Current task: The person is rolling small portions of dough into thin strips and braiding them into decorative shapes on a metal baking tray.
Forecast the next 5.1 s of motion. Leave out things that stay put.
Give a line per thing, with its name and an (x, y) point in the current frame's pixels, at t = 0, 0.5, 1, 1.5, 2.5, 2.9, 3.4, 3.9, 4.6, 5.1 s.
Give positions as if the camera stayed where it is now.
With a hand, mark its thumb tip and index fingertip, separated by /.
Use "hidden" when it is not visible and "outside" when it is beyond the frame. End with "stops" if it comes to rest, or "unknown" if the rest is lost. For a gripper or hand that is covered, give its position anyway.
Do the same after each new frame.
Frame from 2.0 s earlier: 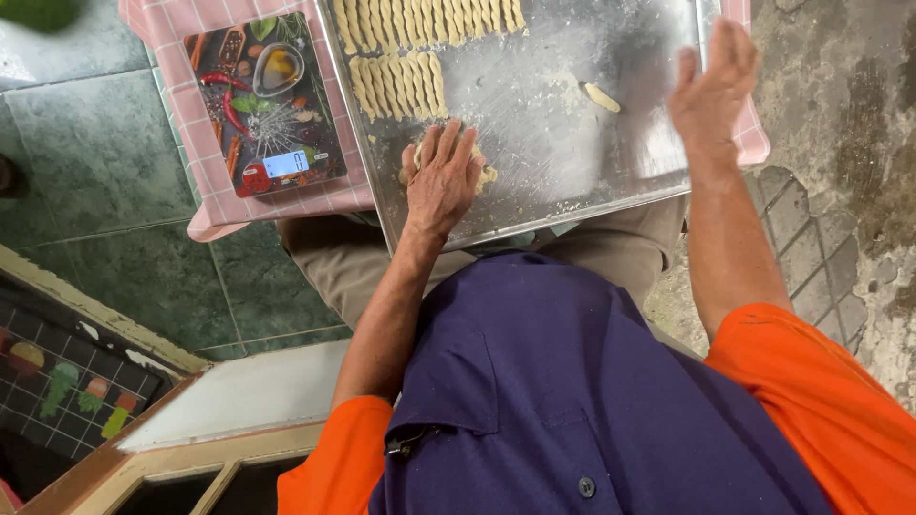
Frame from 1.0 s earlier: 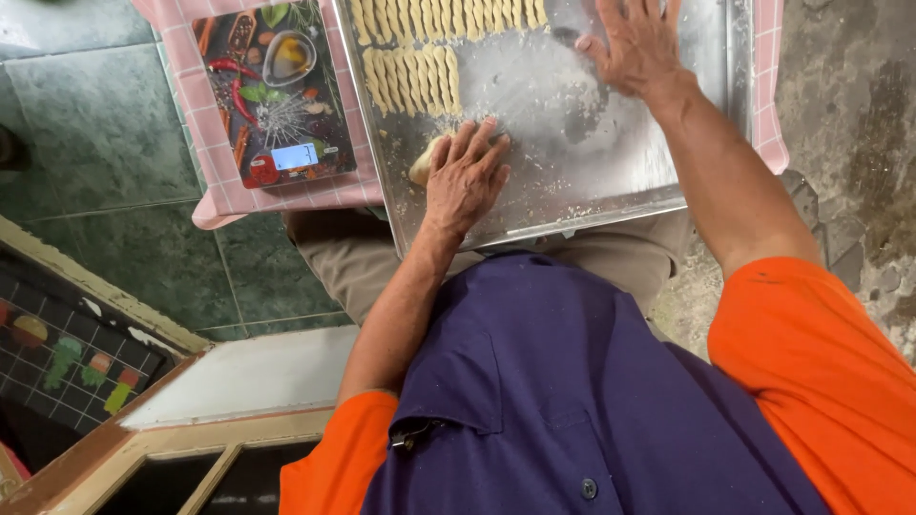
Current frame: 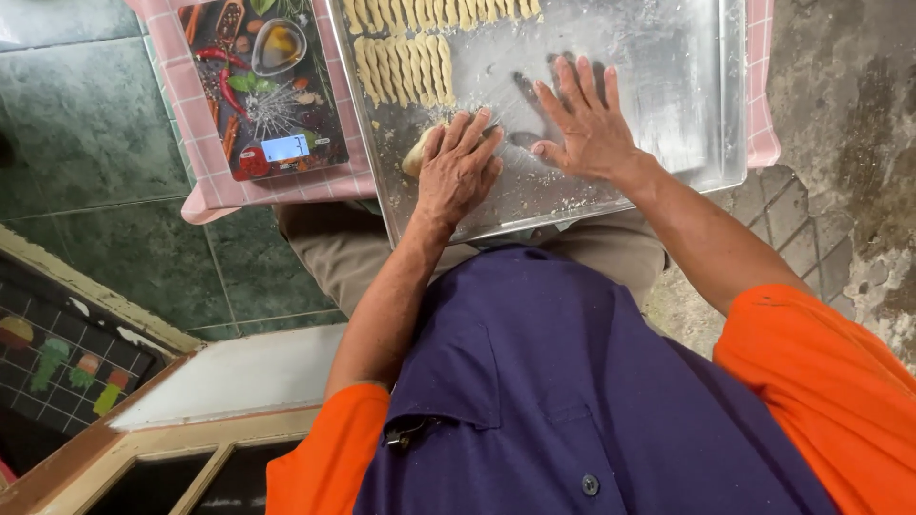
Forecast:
small dough strip: hidden hidden hidden hidden (551, 138) (555, 141) (550, 109) hidden hidden hidden
left hand: (496, 159)/(499, 133) (498, 156)/(499, 130) (497, 154)/(497, 129) (499, 158)/(499, 131) (535, 153)/(547, 110) (545, 153)/(552, 125) (539, 116)/(548, 119) (507, 176)/(501, 140) (500, 166)/(501, 146) (499, 165)/(502, 143)
right hand: (533, 149)/(536, 79) (530, 143)/(527, 82) (533, 138)/(528, 78) (567, 31)/outside (599, 65)/(579, 52) (621, 71)/(593, 61) (552, 104)/(536, 106) (537, 115)/(531, 63) (508, 133)/(498, 69) (506, 74)/outside

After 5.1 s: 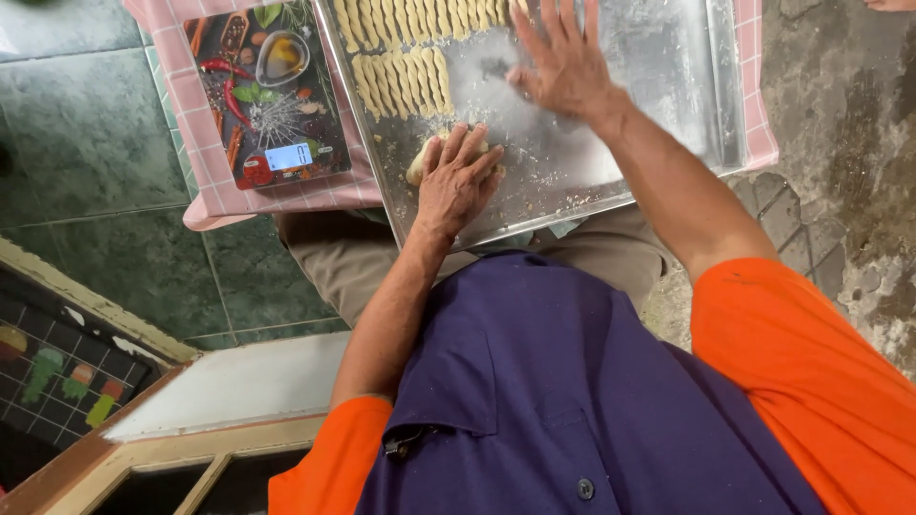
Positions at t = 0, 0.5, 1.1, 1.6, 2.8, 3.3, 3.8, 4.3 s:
small dough strip: hidden hidden (551, 73) hidden (545, 134) (547, 118) (549, 102) (551, 85)

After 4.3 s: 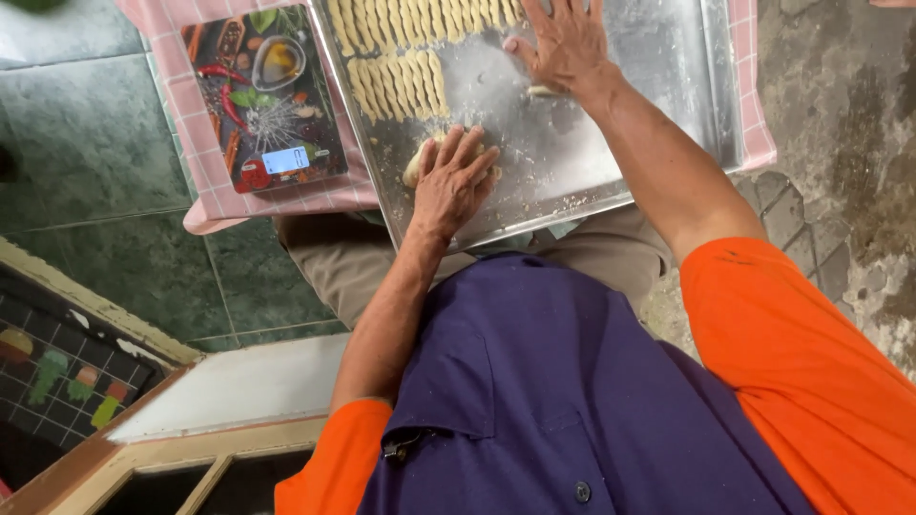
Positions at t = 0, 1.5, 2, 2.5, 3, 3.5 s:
small dough strip: (545, 92) hidden hidden hidden (557, 113) hidden
right hand: (502, 39)/outside (520, 103)/(523, 39) (509, 144)/(493, 76) unknown

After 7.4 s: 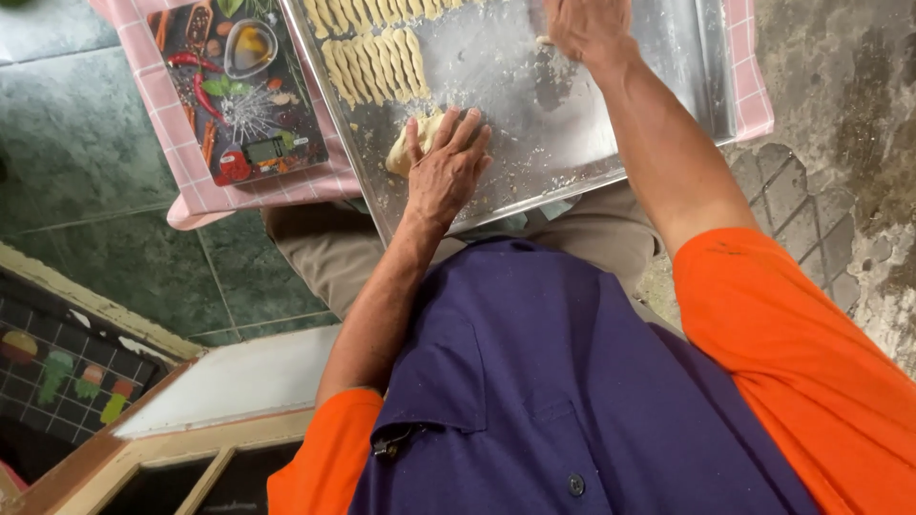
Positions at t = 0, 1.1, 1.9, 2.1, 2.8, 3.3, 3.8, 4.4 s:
small dough strip: (548, 42) (554, 1) hidden hidden (546, 30) (568, 72) (578, 95) (557, 61)
right hand: (576, 9)/(566, 22) (551, 11)/outside unknown

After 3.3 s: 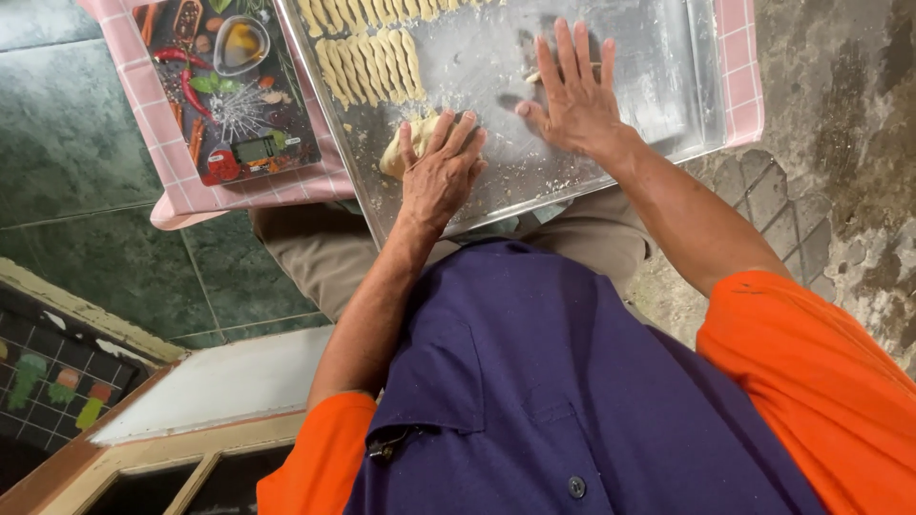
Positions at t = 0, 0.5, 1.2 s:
small dough strip: (563, 72) (571, 95) (550, 60)
right hand: (513, 106)/(540, 33) (528, 160)/(552, 96) (562, 63)/(563, 67)

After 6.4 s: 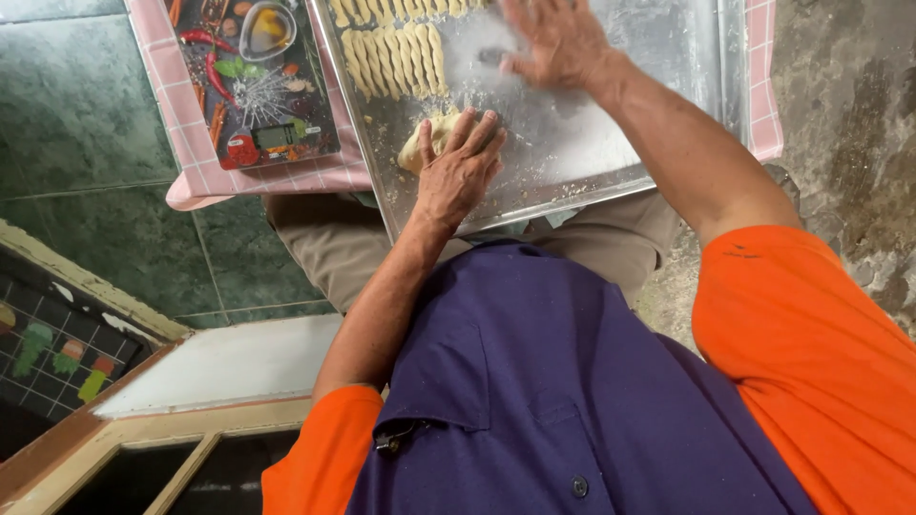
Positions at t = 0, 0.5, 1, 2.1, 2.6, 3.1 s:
small dough strip: hidden (564, 97) (596, 42) (567, 61) (572, 65) (576, 76)

